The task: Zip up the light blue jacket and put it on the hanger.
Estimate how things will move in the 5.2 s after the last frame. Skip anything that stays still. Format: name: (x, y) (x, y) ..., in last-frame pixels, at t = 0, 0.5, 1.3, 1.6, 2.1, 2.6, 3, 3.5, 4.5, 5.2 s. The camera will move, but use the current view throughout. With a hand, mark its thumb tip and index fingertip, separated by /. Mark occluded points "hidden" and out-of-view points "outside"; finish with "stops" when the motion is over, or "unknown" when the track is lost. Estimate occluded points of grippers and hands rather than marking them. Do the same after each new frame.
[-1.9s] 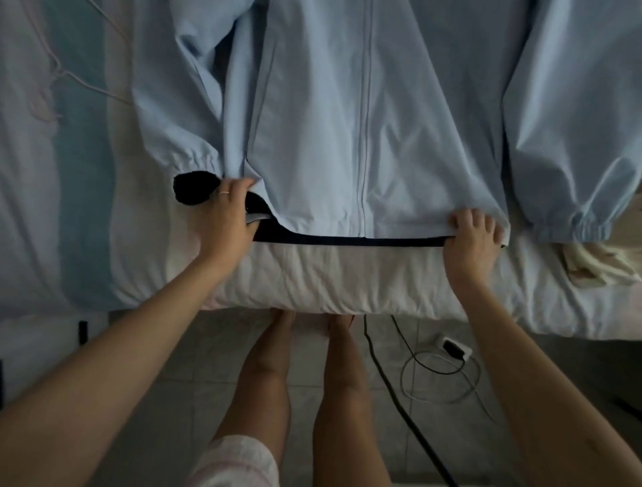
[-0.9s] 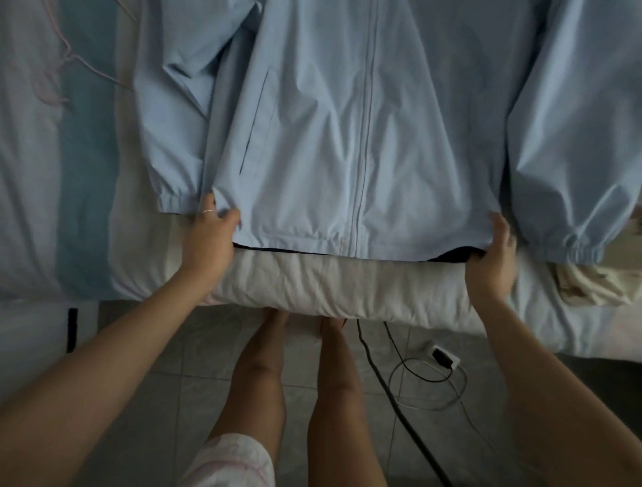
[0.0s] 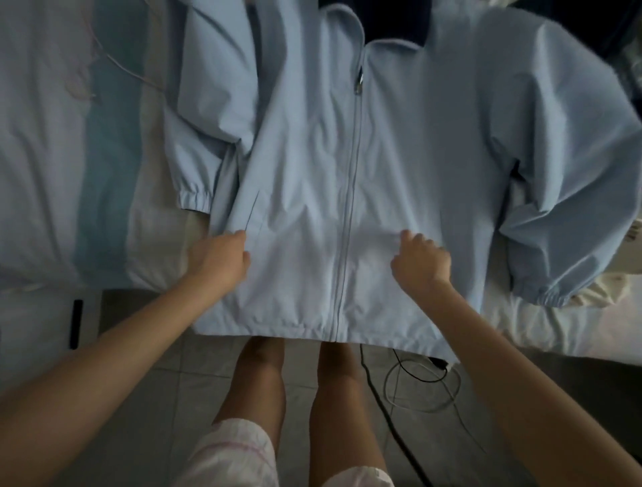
light blue jacket: (351, 171) (362, 186) (355, 186) (358, 180) (361, 176) (357, 181) (354, 172) (355, 170) (357, 183) (354, 181)
left hand: (247, 247)/(238, 241) (242, 108)/(212, 79) (205, 48)/outside (183, 39)/(176, 19) outside outside outside (341, 32)/outside (282, 120)/(283, 92) (134, 63)/(134, 59)
right hand: (399, 254)/(405, 236) (409, 172)/(451, 143) (325, 141)/(371, 74) (330, 135)/(405, 94) (383, 37)/(414, 12) outside outside (361, 61)/(363, 14) (339, 139)/(370, 103) (330, 105)/(364, 78)

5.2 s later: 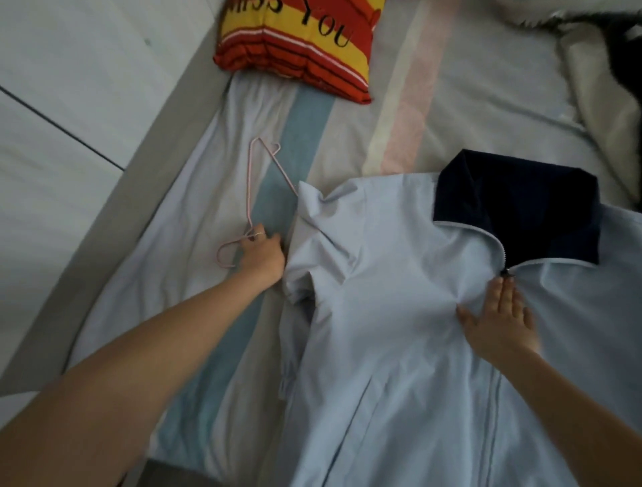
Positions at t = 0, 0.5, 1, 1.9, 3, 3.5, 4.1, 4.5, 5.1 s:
light blue jacket: (476, 367) (476, 367) (476, 367) (449, 381) (481, 432) (482, 421) (494, 419) (500, 404) (489, 342)
pink wire hanger: (267, 216) (247, 131) (598, 403) outside (534, 224) (589, 267) outside outside (556, 167)
left hand: (274, 245)/(273, 239) (242, 195)/(286, 157) (494, 324)/(579, 338) (467, 214)/(455, 201) (417, 284)/(407, 318) (377, 250)/(357, 281) (413, 219)/(406, 253) (425, 203)/(441, 235) (508, 149)/(497, 157)
right hand: (461, 303)/(503, 279) (479, 316)/(490, 300) (569, 374)/(555, 349) outside (552, 194)/(593, 227) outside outside outside (569, 116)/(577, 108)

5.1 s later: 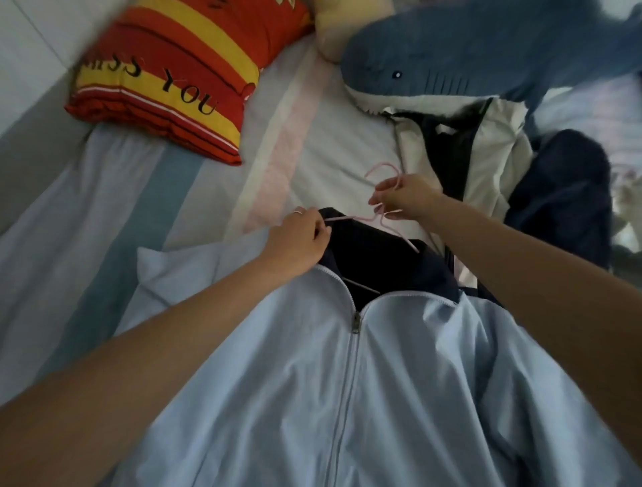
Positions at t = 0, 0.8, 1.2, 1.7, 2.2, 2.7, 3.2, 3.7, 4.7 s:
light blue jacket: (349, 387) (345, 364) (345, 374) (345, 376) (343, 385) (344, 387) (336, 375) (332, 381) (335, 372)
pink wire hanger: (373, 236) (344, 238) (345, 240) (345, 240) (364, 243) (356, 237) stops
left hand: (327, 224)/(320, 229) (318, 282)/(316, 249) (310, 284)/(314, 251) (300, 283)/(286, 258) (304, 285)/(285, 248) (284, 250)/(279, 226) (243, 224)/(238, 229) (319, 338)/(310, 300) (326, 372)/(317, 292)
right hand: (374, 198)/(376, 193) (352, 188)/(340, 176) (360, 316)/(340, 297) (403, 250)/(402, 232) (404, 247)/(399, 245) (412, 264)/(415, 265) (402, 248)/(407, 247) (334, 323)/(349, 325) (334, 262)/(358, 269)

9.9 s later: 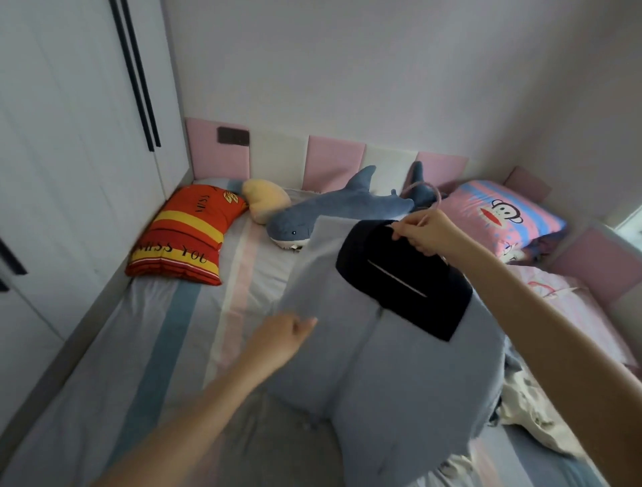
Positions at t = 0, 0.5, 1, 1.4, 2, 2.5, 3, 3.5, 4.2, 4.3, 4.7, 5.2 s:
light blue jacket: (376, 362) (299, 293) (183, 262) (150, 215) (100, 187) outside outside (51, 215) (150, 181) (150, 177) (145, 181) (142, 188)
pink wire hanger: (406, 241) (327, 143) (229, 114) (159, 67) outside outside outside outside (98, 71) (104, 71) (104, 77) (88, 87)
white wardrobe door with black handle: (55, 171) (55, 171) (55, 171) (55, 171) (55, 171) outside outside outside outside outside outside outside
left hand: (315, 321)/(296, 337) (196, 247)/(188, 232) (26, 173)/outside outside outside outside outside outside (53, 60)/(50, 82) (58, 58)/(57, 78) (59, 64)/(54, 86) (70, 89)/(49, 95)
right hand: (391, 224)/(395, 240) (306, 131)/(309, 149) (209, 104)/(219, 123) (144, 58)/(154, 78) outside outside outside (73, 53)/(85, 64) (193, 61)/(190, 61) (197, 63)/(193, 61) (191, 67)/(204, 47) (118, 88)/(151, 103)

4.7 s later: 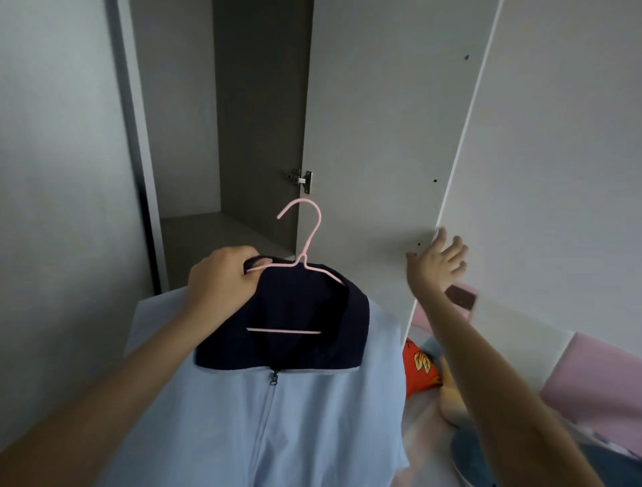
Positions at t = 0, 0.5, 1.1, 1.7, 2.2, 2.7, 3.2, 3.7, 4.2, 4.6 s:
light blue jacket: (269, 407) (258, 418) (303, 407) (282, 465) outside outside outside (235, 337) (200, 206) (198, 174)
pink wire hanger: (299, 271) (278, 279) (289, 290) (241, 316) (27, 387) outside (176, 308) (219, 180) (223, 100) (208, 59)
white wardrobe door with black handle: (386, 156) (381, 170) stops
white wardrobe door with black handle: (65, 191) (65, 191) outside outside outside outside hidden hidden hidden hidden
left hand: (265, 256)/(250, 275) (248, 290)/(243, 281) (155, 278)/(158, 260) (121, 360)/(123, 371) outside unknown
right hand: (414, 254)/(440, 235) (313, 278)/(335, 303) (323, 288)/(346, 311) (277, 314)/(305, 333) (91, 364)/(134, 378) outside/(51, 377) (217, 302)/(246, 318) (258, 181)/(278, 186) (260, 133)/(280, 146) (276, 91)/(288, 110)

